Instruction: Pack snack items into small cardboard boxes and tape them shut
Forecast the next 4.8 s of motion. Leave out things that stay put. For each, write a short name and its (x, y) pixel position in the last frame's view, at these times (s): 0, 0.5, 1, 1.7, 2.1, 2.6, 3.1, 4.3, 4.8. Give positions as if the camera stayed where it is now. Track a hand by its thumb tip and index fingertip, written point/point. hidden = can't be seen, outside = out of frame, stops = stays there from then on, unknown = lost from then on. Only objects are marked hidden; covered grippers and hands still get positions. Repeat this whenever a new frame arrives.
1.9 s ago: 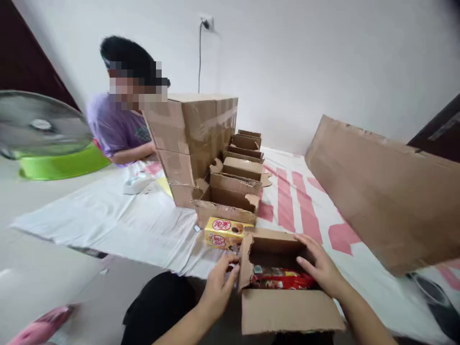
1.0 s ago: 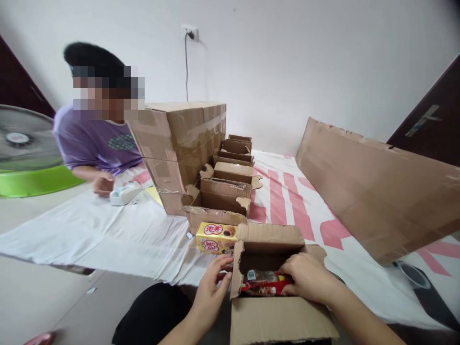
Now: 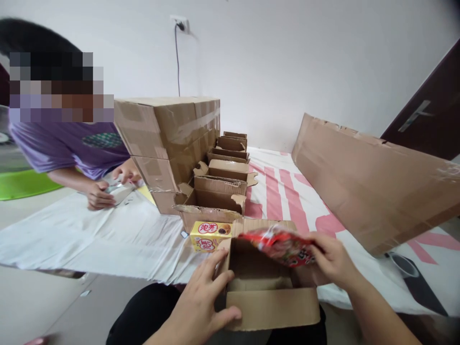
open small cardboard box: (267, 278) (268, 274) (257, 232) (257, 232) (257, 232) (257, 232) (257, 232) (270, 269) (218, 222)
red snack packet: (280, 247) (331, 242) (331, 255) hidden hidden hidden hidden (329, 249) (329, 249)
yellow snack box: (211, 237) (211, 237) (211, 237) (213, 236) (220, 224) (222, 217) hidden (220, 199) hidden
open small cardboard box: (212, 204) (212, 204) (212, 204) (210, 203) (216, 197) (218, 191) (217, 182) (218, 173) (218, 173)
left hand: (238, 312)/(234, 279) (236, 303)/(236, 277) (214, 277)/(215, 248) (216, 239)/(214, 242) (220, 223)/(221, 230) (220, 215)/(223, 218) unknown
right hand: (308, 244)/(298, 242) (347, 249)/(343, 245) (336, 248)/(335, 246) (223, 196)/(224, 177) (222, 186)/(224, 182) (224, 181)/(225, 177) (224, 173)/(226, 170) (312, 273)/(310, 263) (243, 248)/(241, 235)

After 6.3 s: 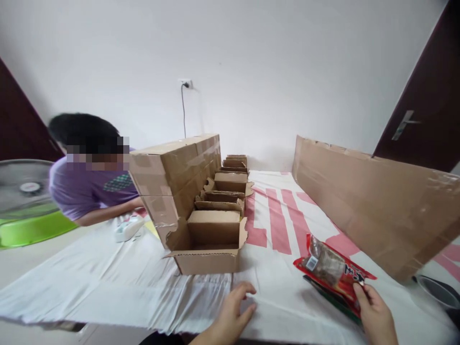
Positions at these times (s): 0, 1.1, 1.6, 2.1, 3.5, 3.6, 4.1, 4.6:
red snack packet: (333, 271) (264, 224) (266, 272) (220, 300) (207, 270) (208, 269) (210, 260) (211, 256)
left hand: (253, 307)/(256, 293) (249, 224)/(246, 212) (244, 289)/(244, 265) (201, 311)/(205, 291) (207, 292)/(207, 273) (207, 289)/(207, 271) (207, 280)/(209, 262) (209, 278)/(212, 260)
right hand: (352, 281)/(350, 285) (276, 221)/(269, 216) (278, 273)/(272, 262) (228, 314)/(226, 293) (228, 286)/(228, 276) (228, 285)/(229, 276) (228, 284)/(233, 273) (228, 285)/(230, 275)

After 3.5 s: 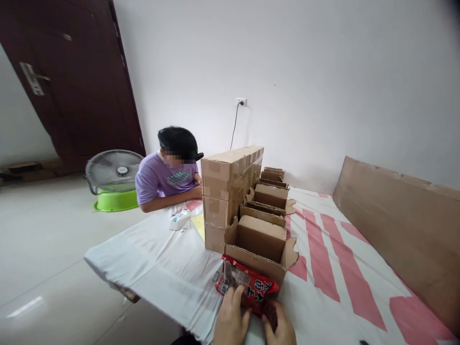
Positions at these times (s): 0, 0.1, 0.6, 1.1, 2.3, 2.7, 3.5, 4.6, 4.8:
red snack packet: (246, 286) (247, 284) (250, 275) (251, 271) (258, 265) stops
small blue and white packet: hidden hidden hidden hidden (228, 279) (228, 279) hidden (232, 262) (193, 204)
left hand: (241, 309)/(242, 288) (241, 306)/(242, 285) (243, 296)/(246, 276) (246, 294)/(250, 275) (254, 296)/(259, 295) (253, 302)/(259, 300) (226, 292)/(233, 272) (220, 269)/(227, 268) (194, 214)/(196, 212)
right hand: (265, 312)/(265, 301) (266, 312)/(265, 301) (267, 311)/(270, 298) (266, 311)/(267, 300) (268, 316)/(265, 304) (268, 315)/(265, 306) (266, 317)/(263, 314) (265, 319)/(262, 323) (264, 320)/(261, 324)

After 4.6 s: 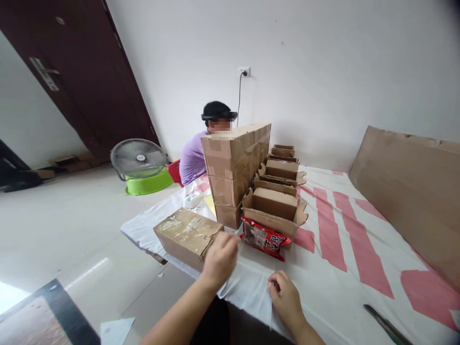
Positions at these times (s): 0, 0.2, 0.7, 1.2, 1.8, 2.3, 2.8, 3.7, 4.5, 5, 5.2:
small cardboard box with clear tape: (188, 239) (188, 239) (216, 258) (244, 278) (324, 308) (335, 310) (334, 311) (322, 310) (329, 310) stops
green utility knife: (388, 326) (388, 326) (388, 326) (388, 326) (388, 326) (401, 336) (421, 321) (338, 288) (368, 303) stops
small blue and white packet: (239, 235) (199, 183) hidden hidden hidden hidden hidden hidden hidden hidden hidden
left hand: (228, 241)/(235, 240) (201, 193)/(203, 191) unknown

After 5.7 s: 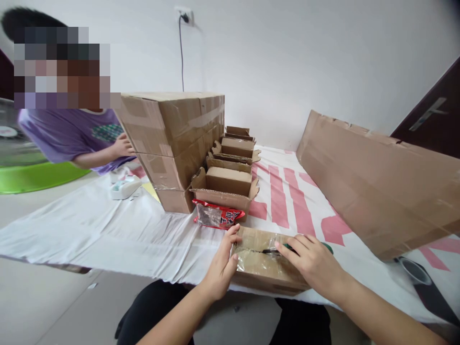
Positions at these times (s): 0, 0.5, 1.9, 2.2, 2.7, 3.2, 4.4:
small cardboard box with clear tape: (270, 261) (271, 259) (272, 274) (271, 270) stops
green utility knife: (296, 249) (309, 251) (317, 262) (323, 267) (323, 267) (323, 267) hidden
left hand: (239, 253)/(243, 243) (238, 253)/(243, 243) (238, 297)/(247, 283) (241, 285)/(251, 288) (247, 280)/(260, 271) (249, 280)/(251, 274) (259, 274)/(252, 260)
right hand: (294, 250)/(277, 245) (305, 254)/(287, 248) (316, 250)/(313, 242) (331, 249)/(327, 247) (357, 257)/(350, 257) (352, 263)/(350, 262) (298, 248)/(284, 230)

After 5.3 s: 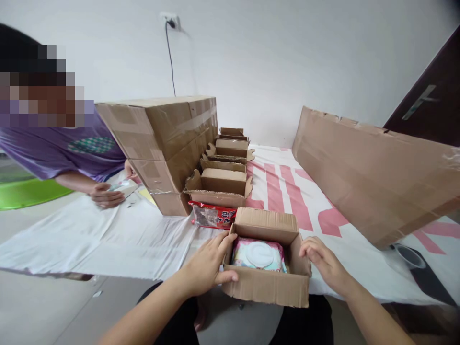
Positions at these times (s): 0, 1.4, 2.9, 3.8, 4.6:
green utility knife: hidden (327, 273) (324, 255) (319, 254) hidden
left hand: (238, 279)/(238, 236) (262, 335)/(268, 336) (251, 301)/(243, 310) (229, 322)/(220, 319) (253, 289)/(247, 248)
right hand: (308, 249)/(300, 259) (325, 275)/(324, 272) (326, 268)/(326, 263) (326, 261)/(329, 252) (263, 267)/(256, 250)

